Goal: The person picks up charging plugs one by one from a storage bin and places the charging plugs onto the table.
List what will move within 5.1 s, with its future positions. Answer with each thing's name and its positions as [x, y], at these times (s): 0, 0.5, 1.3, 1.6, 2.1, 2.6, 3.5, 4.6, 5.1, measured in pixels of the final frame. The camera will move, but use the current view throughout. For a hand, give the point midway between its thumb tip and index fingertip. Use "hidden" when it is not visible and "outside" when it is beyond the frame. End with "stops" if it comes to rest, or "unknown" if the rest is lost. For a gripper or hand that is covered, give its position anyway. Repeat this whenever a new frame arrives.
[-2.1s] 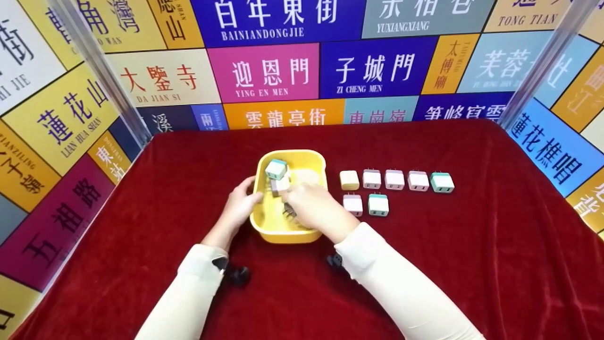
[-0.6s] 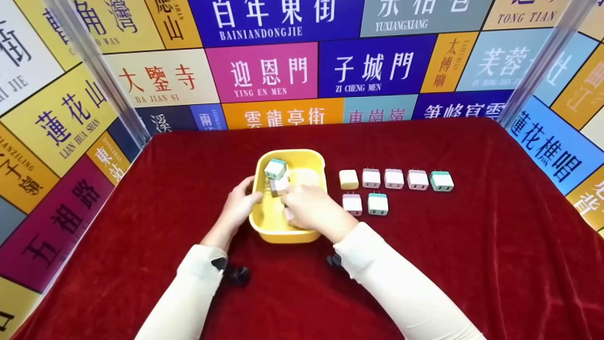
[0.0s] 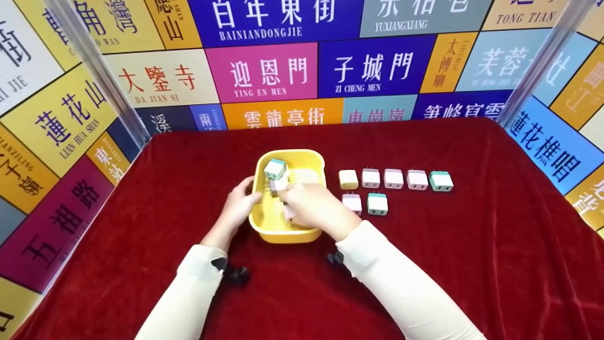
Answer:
pink and white charging plug: [291, 212] [300, 197] [335, 181] [348, 178] [359, 177] [368, 180] [377, 190] [398, 198] [397, 201]
right hand: [295, 204] [302, 194] [339, 177] [350, 174] [362, 175] [372, 177] [383, 188] [404, 194] [404, 198]

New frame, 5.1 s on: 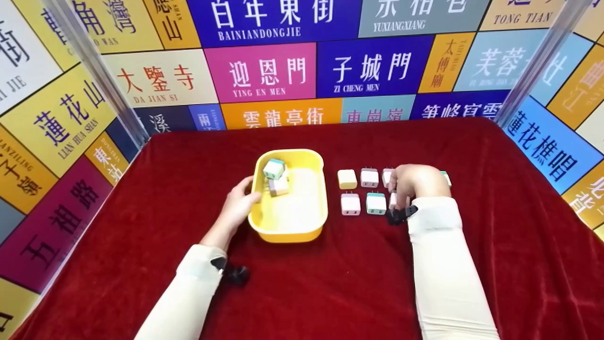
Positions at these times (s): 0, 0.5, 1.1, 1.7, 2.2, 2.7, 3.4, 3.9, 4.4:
right hand: [402, 197] [401, 198] [400, 198] [399, 198] [400, 193] [389, 164] [366, 147] [323, 158] [298, 180]

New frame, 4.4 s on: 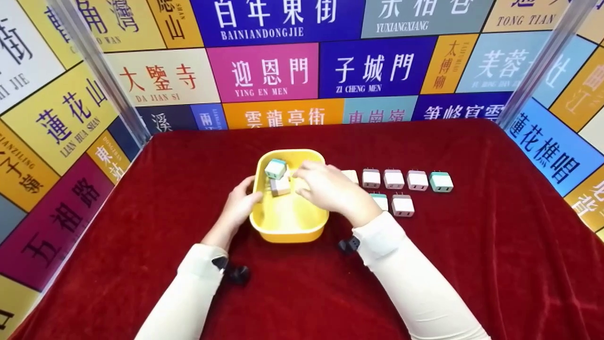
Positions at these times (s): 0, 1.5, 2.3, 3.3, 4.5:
teal and white charging plug: [276, 169] [276, 169] [274, 169] hidden [279, 187]
right hand: [300, 180] [287, 167] [283, 153] [280, 175] [293, 184]

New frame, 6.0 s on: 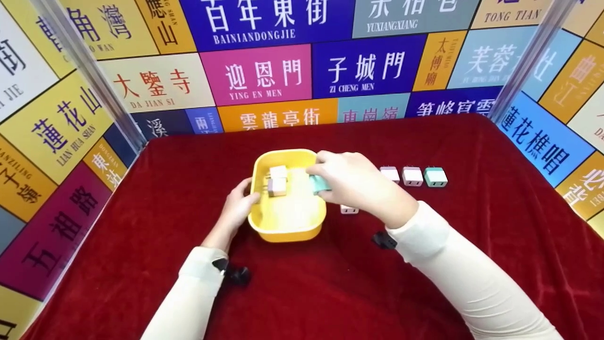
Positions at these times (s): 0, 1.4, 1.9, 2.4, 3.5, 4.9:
teal and white charging plug: [319, 183] [407, 184] [419, 183] [424, 188] [419, 196] [419, 200]
right hand: [318, 180] [405, 180] [418, 180] [424, 184] [420, 191] [421, 197]

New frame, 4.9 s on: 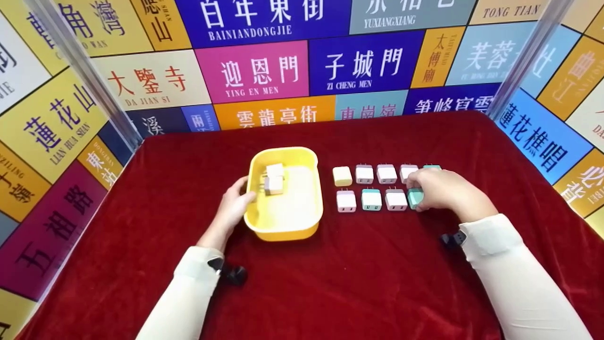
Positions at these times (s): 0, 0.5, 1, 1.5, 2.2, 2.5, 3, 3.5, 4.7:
right hand: [419, 195] [418, 196] [422, 196] [421, 193] [406, 170] [399, 171] [385, 177] [374, 182] [323, 194]

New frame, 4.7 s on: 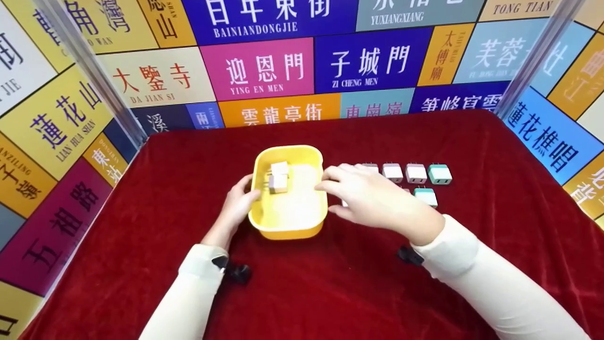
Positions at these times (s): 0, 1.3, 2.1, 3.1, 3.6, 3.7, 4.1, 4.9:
pink and white charging plug: [277, 184] [277, 184] [278, 186] [285, 203] [289, 207] [289, 207] [293, 204] [310, 191]
right hand: [328, 193] [289, 186] [286, 185] [291, 197] [296, 203] [296, 203] [298, 198] [309, 189]

